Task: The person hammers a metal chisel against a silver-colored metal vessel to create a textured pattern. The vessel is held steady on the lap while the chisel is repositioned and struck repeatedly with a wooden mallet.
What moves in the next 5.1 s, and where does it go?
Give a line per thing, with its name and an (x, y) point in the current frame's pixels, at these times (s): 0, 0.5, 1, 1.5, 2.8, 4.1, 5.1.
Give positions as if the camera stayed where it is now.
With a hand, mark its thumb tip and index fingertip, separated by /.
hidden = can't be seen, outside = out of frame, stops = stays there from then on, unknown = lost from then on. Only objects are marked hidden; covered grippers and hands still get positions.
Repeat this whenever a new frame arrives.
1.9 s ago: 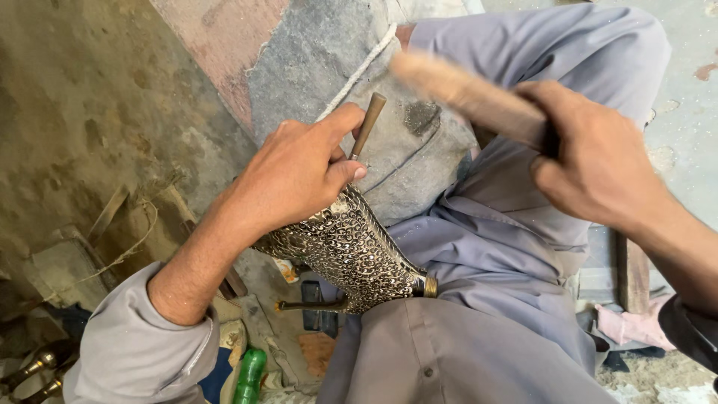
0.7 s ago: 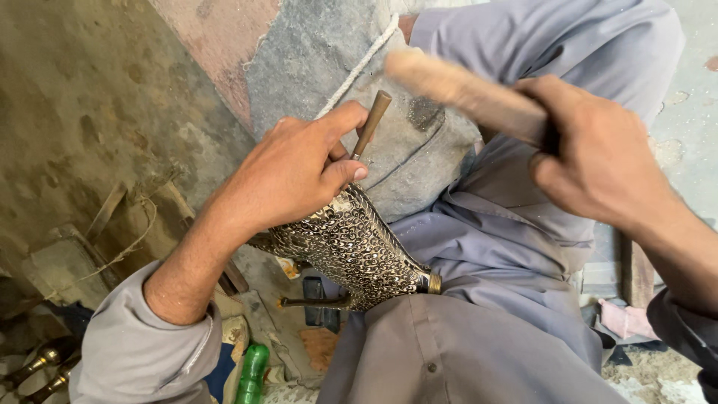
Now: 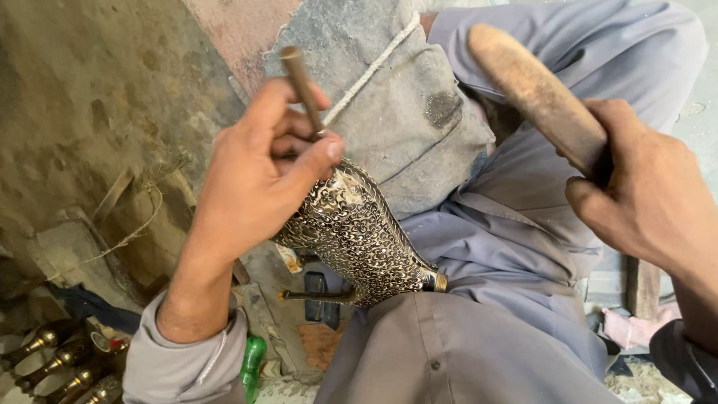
metal chisel: (305, 94) (308, 122) (348, 123) (385, 137) (342, 118) (277, 100) (267, 90)
flat wooden mallet: (583, 140) (574, 143) (549, 124) (515, 140) (535, 151) (487, 39) outside
left hand: (335, 143)/(320, 109) (333, 155)/(314, 108) (358, 154)/(345, 116) (375, 160)/(369, 138) (356, 146)/(335, 123) (293, 131)/(277, 94) (279, 119)/(265, 86)
right hand: (574, 177)/(579, 107) (568, 175)/(578, 111) (542, 155)/(546, 91) (512, 174)/(527, 123) (523, 182)/(533, 123) (500, 77)/(477, 2) (417, 51)/outside

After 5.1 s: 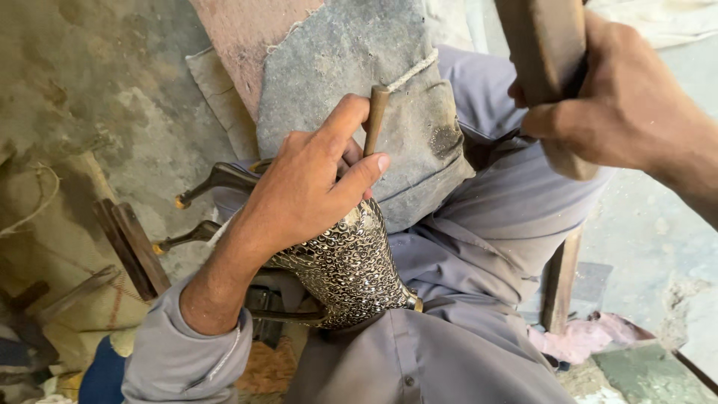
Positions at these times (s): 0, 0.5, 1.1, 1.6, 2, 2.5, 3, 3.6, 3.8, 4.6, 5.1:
metal chisel: (374, 127) (360, 122) (353, 117) (351, 118) (372, 143) (340, 150) (342, 140) (332, 130) (330, 130) (326, 123) (324, 125)
flat wooden mallet: (550, 56) (528, 43) (504, 52) (479, 69) (512, 96) (542, 95) (511, 42) (516, 29) (491, 33) (503, 11) (508, 4)
left hand: (383, 161)/(368, 121) (371, 153)/(356, 124) (361, 149)/(350, 126) (358, 152)/(344, 130) (374, 180)/(365, 152) (359, 170)/(335, 151) (363, 165)/(344, 138) (352, 157)/(330, 141) (351, 155)/(329, 139) (347, 151)/(328, 129) (344, 149)/(330, 129)
right hand: (529, 120)/(527, 68) (513, 115)/(512, 59) (511, 111)/(503, 60) (496, 119)/(476, 69) (545, 129)/(524, 93) (552, 147)/(564, 100) (516, 103)/(525, 59) (557, 48)/(499, 9) (545, 72)/(487, 19) (539, 34)/(509, 1) (519, 57)/outside

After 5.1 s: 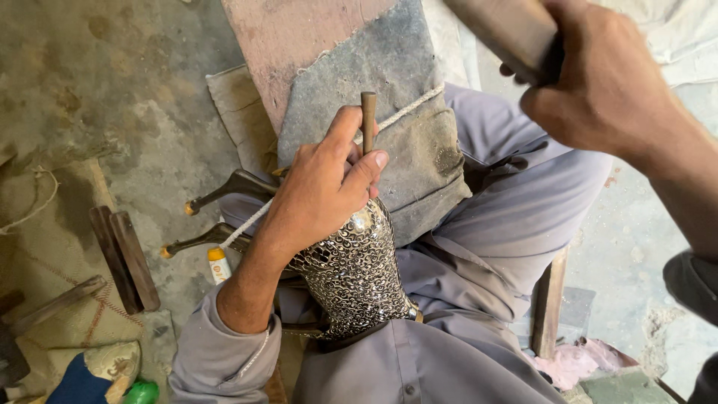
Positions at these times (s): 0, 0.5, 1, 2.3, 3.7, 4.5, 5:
metal chisel: (368, 130) (380, 137) (348, 153) (335, 154) (323, 237) (468, 211) (486, 206)
flat wooden mallet: (527, 43) (544, 52) (582, 101) (492, 52) (592, 227) (638, 207) (591, 200)
left hand: (385, 152)/(371, 136) (393, 165)/(380, 150) (379, 172)/(355, 157) (359, 164)/(334, 158) (355, 246)/(331, 223) (476, 237)/(463, 205) (489, 232)/(476, 207)
right hand: (536, 85)/(509, 28) (558, 95)/(542, 20) (616, 132)/(583, 67) (543, 63)/(504, 34) (559, 248)/(591, 232) (602, 224)/(637, 196) (583, 222)/(595, 182)

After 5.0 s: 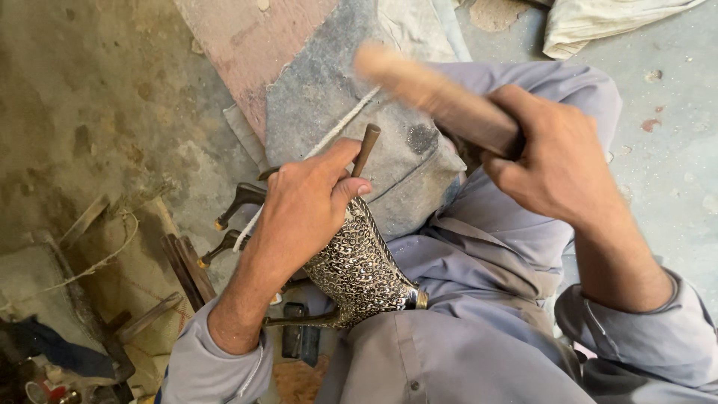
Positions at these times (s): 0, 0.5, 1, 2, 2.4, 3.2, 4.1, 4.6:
metal chisel: (363, 155) (365, 156) (382, 175) hidden hidden (269, 185) (360, 138) (356, 131)
flat wooden mallet: (494, 129) (505, 157) (571, 152) (534, 138) (522, 136) (554, 130) (508, 83) (491, 85)
left hand: (372, 180)/(354, 158) (372, 170)/(359, 151) (403, 183)/(380, 153) (391, 194)/(377, 172) (390, 197)/(377, 173) (305, 179)/(277, 181) (371, 153)/(355, 128) (367, 148)/(353, 117)
right hand: (492, 155)/(492, 109) (512, 180)/(507, 138) (568, 167)/(575, 120) (557, 161)/(527, 104) (551, 157)/(520, 98) (560, 153)/(565, 103) (499, 114)/(497, 64) (498, 114)/(492, 71)

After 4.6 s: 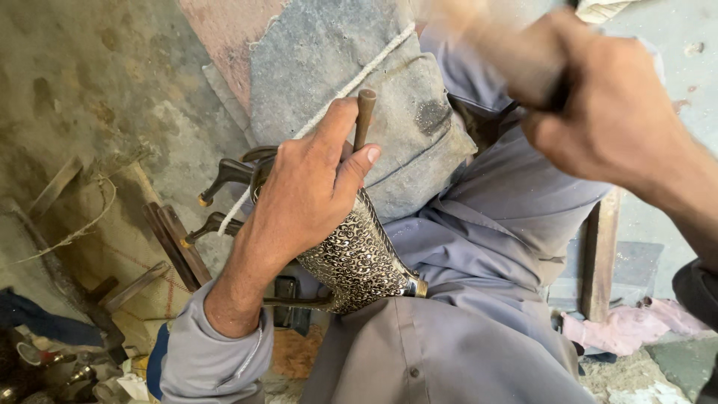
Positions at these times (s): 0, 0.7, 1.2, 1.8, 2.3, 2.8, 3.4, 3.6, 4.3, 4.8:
metal chisel: (361, 126) (380, 131) (374, 137) (349, 136) (343, 131) (345, 130) (350, 132) (351, 132) (200, 193) (192, 335)
flat wooden mallet: (533, 73) (550, 108) (544, 96) (557, 71) (527, 50) (500, 79) (487, 97) (497, 99) (566, 178) (526, 252)
left hand: (375, 148)/(358, 108) (388, 154)/(371, 131) (386, 158)/(367, 128) (363, 157)/(348, 120) (358, 155)/(340, 115) (358, 156)/(343, 109) (358, 153)/(351, 108) (359, 151)/(348, 117) (232, 197)/(215, 182) (211, 337)/(194, 321)
right hand: (537, 111)/(537, 55) (552, 139)/(553, 101) (546, 129)/(545, 75) (510, 120)/(513, 71) (496, 102)/(503, 30) (508, 122)/(502, 58) (506, 128)/(484, 72) (518, 120)/(498, 67) (530, 187)/(570, 163) (483, 248)/(516, 224)

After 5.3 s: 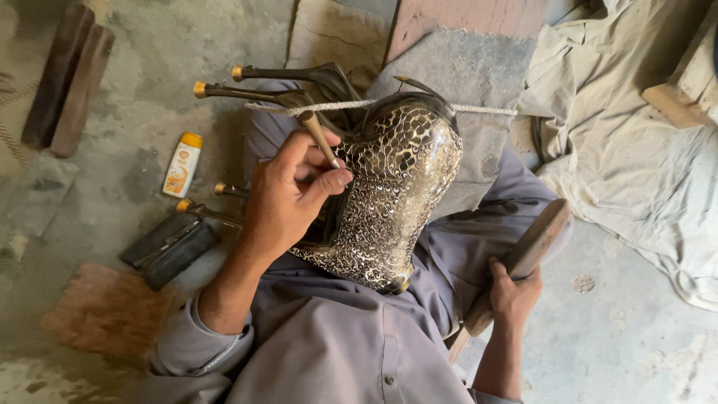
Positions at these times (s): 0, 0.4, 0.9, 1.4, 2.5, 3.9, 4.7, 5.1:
metal chisel: (322, 141) (364, 51) (459, 75) (486, 110) (472, 95) (436, 79) (408, 78) (397, 71)
flat wooden mallet: (518, 265) (529, 225) (651, 106) (630, 174) (588, 154) (567, 124) (558, 105) hidden
left hand: (349, 173)/(335, 142) (378, 84)/(370, 48) (444, 82)/(463, 68) (452, 92)/(487, 92) (438, 83)/(464, 79) (409, 90)/(428, 68) (399, 99)/(400, 73) (393, 96)/(391, 66)
right hand: (493, 246)/(515, 241) (495, 223)/(518, 212) (572, 142)/(630, 117) (563, 173)/(601, 159) (537, 159)/(565, 136) (581, 159)/(585, 145) (574, 138)/(582, 123) (568, 132)/(577, 116)

